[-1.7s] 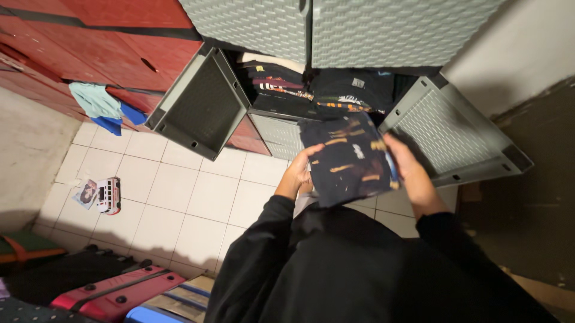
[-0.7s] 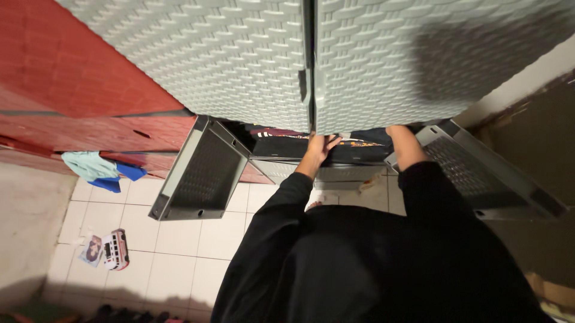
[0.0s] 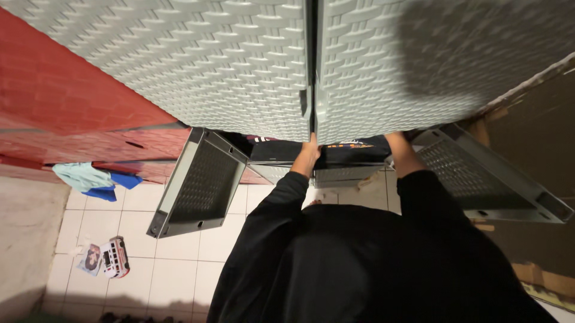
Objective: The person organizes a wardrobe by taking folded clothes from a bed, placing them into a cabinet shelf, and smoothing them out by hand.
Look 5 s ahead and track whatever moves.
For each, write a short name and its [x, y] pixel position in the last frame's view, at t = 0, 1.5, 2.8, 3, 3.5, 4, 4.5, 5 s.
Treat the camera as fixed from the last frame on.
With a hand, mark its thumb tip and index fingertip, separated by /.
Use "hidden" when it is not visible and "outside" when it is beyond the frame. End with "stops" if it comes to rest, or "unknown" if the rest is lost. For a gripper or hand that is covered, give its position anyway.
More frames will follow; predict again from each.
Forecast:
left hand: [316, 119]/[321, 115] [293, 261]/[292, 253] outside outside outside outside outside outside
right hand: [369, 101]/[375, 90] [325, 257]/[318, 243] outside outside outside outside outside outside

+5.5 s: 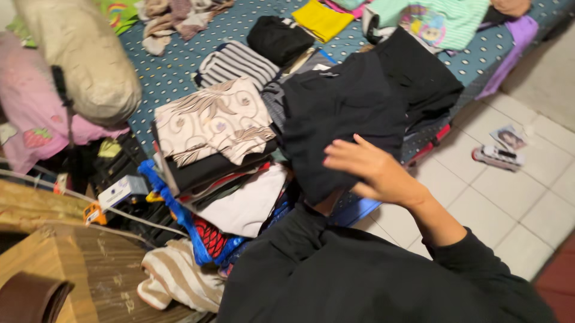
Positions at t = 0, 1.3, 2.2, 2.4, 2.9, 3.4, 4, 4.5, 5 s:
black folded garment: [341, 126] [554, 259] outside outside outside hidden hidden hidden hidden
left hand: [355, 152]/[359, 137] [555, 244]/outside outside outside outside outside outside outside outside
right hand: [361, 171]/[334, 151] outside outside outside outside outside outside outside outside

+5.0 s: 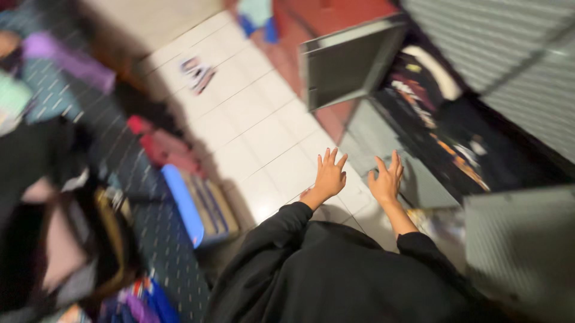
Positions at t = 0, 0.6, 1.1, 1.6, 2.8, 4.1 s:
black folded T-shirt with neck label: outside outside outside outside [116, 222] [467, 173]
left hand: [343, 175]/[346, 154] [191, 206]/[176, 196] [47, 295]/[29, 294] [39, 309]/[20, 301] [80, 247]/[95, 218] [412, 158]/[429, 144]
right hand: [371, 173]/[376, 158] [222, 182]/[213, 173] [55, 264]/[22, 263] outside [157, 192]/[151, 181] [493, 203]/[504, 189]

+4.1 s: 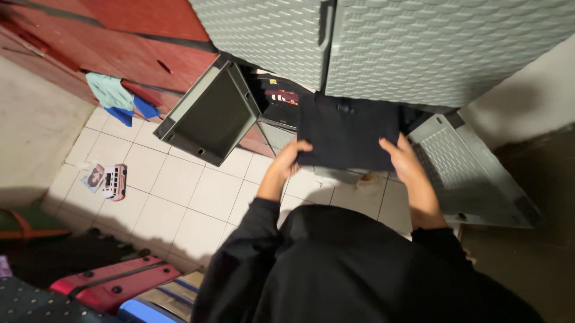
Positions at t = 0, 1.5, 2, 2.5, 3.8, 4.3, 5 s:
black folded T-shirt with neck label: outside outside outside outside outside outside [157, 286]
left hand: [309, 146]/[314, 127] [342, 99]/[342, 93] [302, 148]/[294, 127] [208, 225]/[191, 214] outside outside outside/[97, 312]
right hand: [381, 140]/[381, 125] [366, 96]/[376, 84] [308, 146]/[309, 126] [224, 217]/[211, 203] outside outside [186, 249]/[180, 242]

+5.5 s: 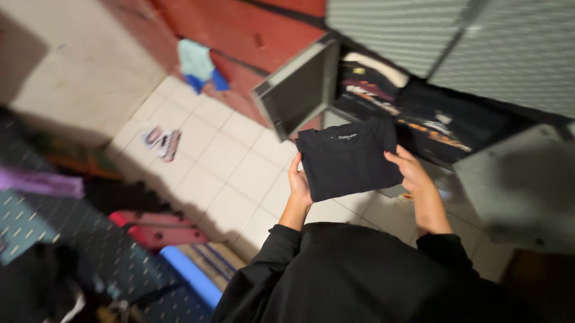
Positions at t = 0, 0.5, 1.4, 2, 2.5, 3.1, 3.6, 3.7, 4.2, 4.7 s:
black folded T-shirt with neck label: [349, 160] [436, 121] hidden hidden hidden hidden hidden hidden hidden hidden
left hand: [299, 153]/[324, 149] [393, 119]/[397, 100] [432, 59]/[437, 58] [422, 65]/[420, 57] [360, 130]/[351, 114] [241, 208]/[225, 200] outside outside outside outside
right hand: [386, 153]/[380, 145] [480, 134]/[498, 129] [505, 76]/[520, 67] [497, 76]/[516, 64] [402, 124]/[418, 102] [268, 189]/[258, 169] [187, 313]/[162, 309] outside outside outside

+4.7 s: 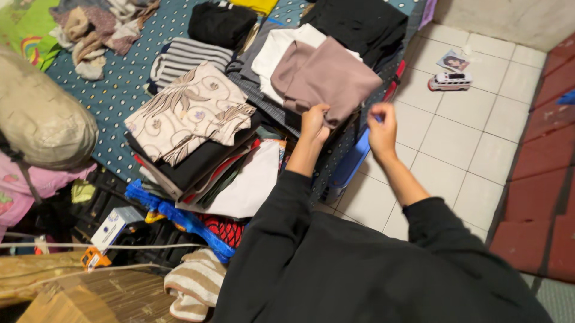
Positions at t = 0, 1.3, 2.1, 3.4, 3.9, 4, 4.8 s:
dusty pink folded garment: [327, 79] outside outside outside hidden hidden hidden
white folded garment: [274, 54] [274, 54] [274, 54] [274, 54] [274, 54] [274, 54] [301, 81]
left hand: [326, 106]/[326, 104] outside outside outside [506, 200]/[520, 193] [472, 173]/[480, 161] [295, 133]/[298, 122]
right hand: [365, 123]/[365, 111] outside outside outside [533, 240]/[559, 227] [507, 216]/[524, 200] [311, 119]/[300, 101]

